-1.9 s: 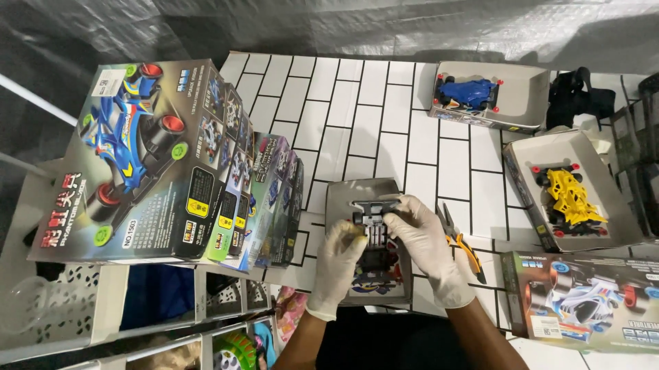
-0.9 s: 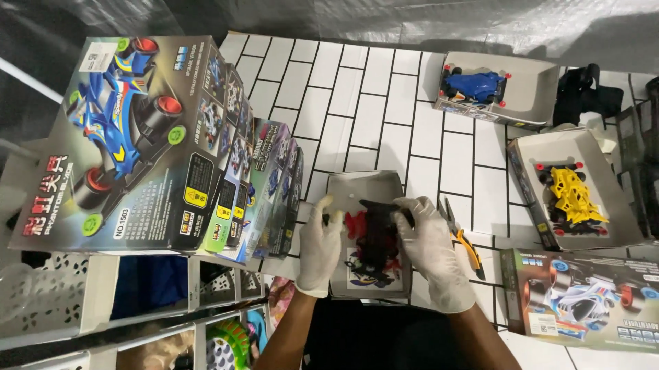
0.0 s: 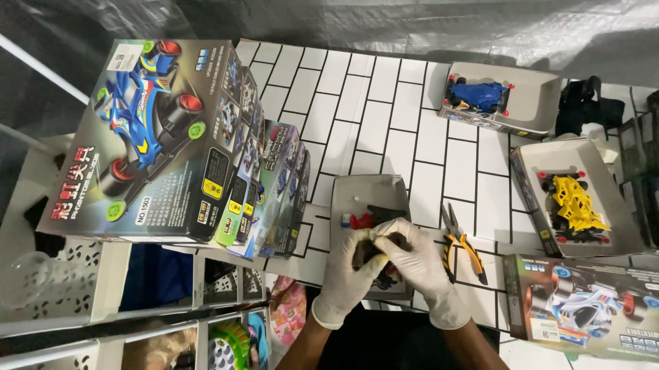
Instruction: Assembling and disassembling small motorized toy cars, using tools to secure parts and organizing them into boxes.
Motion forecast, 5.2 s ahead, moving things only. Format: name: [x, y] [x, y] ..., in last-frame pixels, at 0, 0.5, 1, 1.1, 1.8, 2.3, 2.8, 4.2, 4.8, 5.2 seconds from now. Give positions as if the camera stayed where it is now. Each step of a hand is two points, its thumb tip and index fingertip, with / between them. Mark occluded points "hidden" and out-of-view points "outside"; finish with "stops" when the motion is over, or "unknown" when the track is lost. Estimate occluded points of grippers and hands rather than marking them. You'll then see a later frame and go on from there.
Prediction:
black toy car chassis: [385, 219] [385, 219] [385, 219] [385, 219] [385, 219] [385, 219] [385, 219] [385, 219] [365, 233] [359, 237]
small axle with black wheel: [377, 241] [374, 251] [347, 240] [358, 243] [359, 243] [342, 246] hidden [338, 214] [354, 206] [354, 206]
left hand: [383, 254]/[373, 238] [361, 248]/[356, 247] [360, 247]/[354, 235] [368, 245]/[361, 238] [360, 248]/[361, 245] [348, 248]/[351, 238] [350, 245]/[353, 227] [348, 235]/[340, 227] [369, 246]/[353, 221] [367, 248]/[363, 223]
right hand: [374, 239]/[375, 240] [413, 235]/[385, 241] [375, 232]/[373, 206] [371, 251]/[365, 232] [366, 244]/[366, 237] [374, 228]/[356, 217] [354, 250]/[352, 239] [389, 226]/[380, 199] [393, 211]/[396, 193] [383, 227]/[382, 210]

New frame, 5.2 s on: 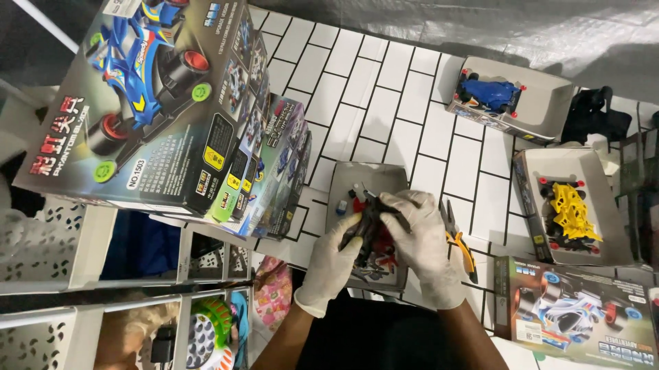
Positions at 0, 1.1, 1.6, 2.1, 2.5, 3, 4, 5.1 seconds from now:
black toy car chassis: [369, 226] [383, 231] [396, 232] [391, 228] [393, 230] [391, 226] [406, 239] [391, 246]
left hand: [365, 238]/[363, 212] [379, 248]/[370, 212] [383, 247]/[375, 212] [377, 244]/[371, 207] [376, 244]/[368, 206] [374, 245]/[369, 211] [367, 250]/[359, 212] [329, 240]/[329, 225]
right hand: [382, 219]/[384, 201] [371, 224]/[370, 216] [375, 229]/[370, 218] [370, 228]/[368, 211] [374, 224]/[376, 210] [374, 222]/[374, 222] [401, 202]/[395, 200] [398, 237]/[404, 210]

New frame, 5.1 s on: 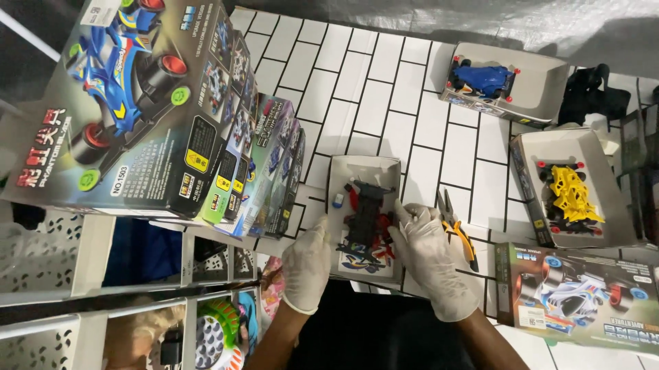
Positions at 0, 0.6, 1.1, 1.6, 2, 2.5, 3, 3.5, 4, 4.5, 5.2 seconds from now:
grey cardboard box tray: [364, 221] [368, 220] [368, 221] [372, 203] [349, 228] [363, 228] [363, 251] [369, 252] hidden hidden hidden
box lid with blue car picture: hidden hidden hidden [389, 118] [401, 159] [395, 128] [371, 188] [374, 193] [376, 199] stops
left hand: [326, 234]/[325, 219] [324, 235]/[329, 213] [325, 229]/[325, 210] [335, 219]/[326, 192] [289, 243]/[284, 231] [306, 232]/[305, 221] [318, 231]/[318, 208] [344, 262]/[342, 221] [345, 260]/[352, 236] [347, 263]/[350, 240] [370, 251]/[359, 218]
right hand: [396, 227]/[399, 200] [388, 180]/[386, 162] [383, 165]/[370, 160] [388, 115]/[384, 112] [401, 154]/[392, 143] [429, 140]/[434, 117] [387, 263]/[387, 228] [403, 254]/[403, 217] [400, 262]/[408, 231] [404, 261]/[415, 234] [405, 264]/[407, 232]

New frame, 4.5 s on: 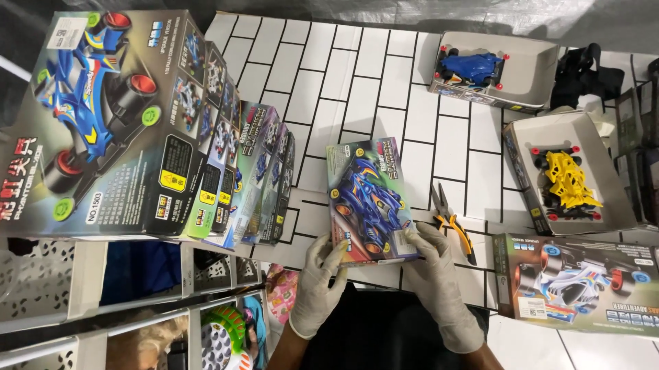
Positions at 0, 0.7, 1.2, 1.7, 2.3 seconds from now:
box lid with blue car picture: [371, 201] [370, 202] [372, 205] [14, 115] [70, 96]
left hand: [343, 266]/[343, 242] [364, 252]/[352, 220] [355, 252]/[337, 217] outside outside
right hand: [400, 260]/[409, 232] [402, 262]/[401, 230] [407, 261]/[410, 236] [454, 274]/[460, 237] [445, 263]/[433, 245]

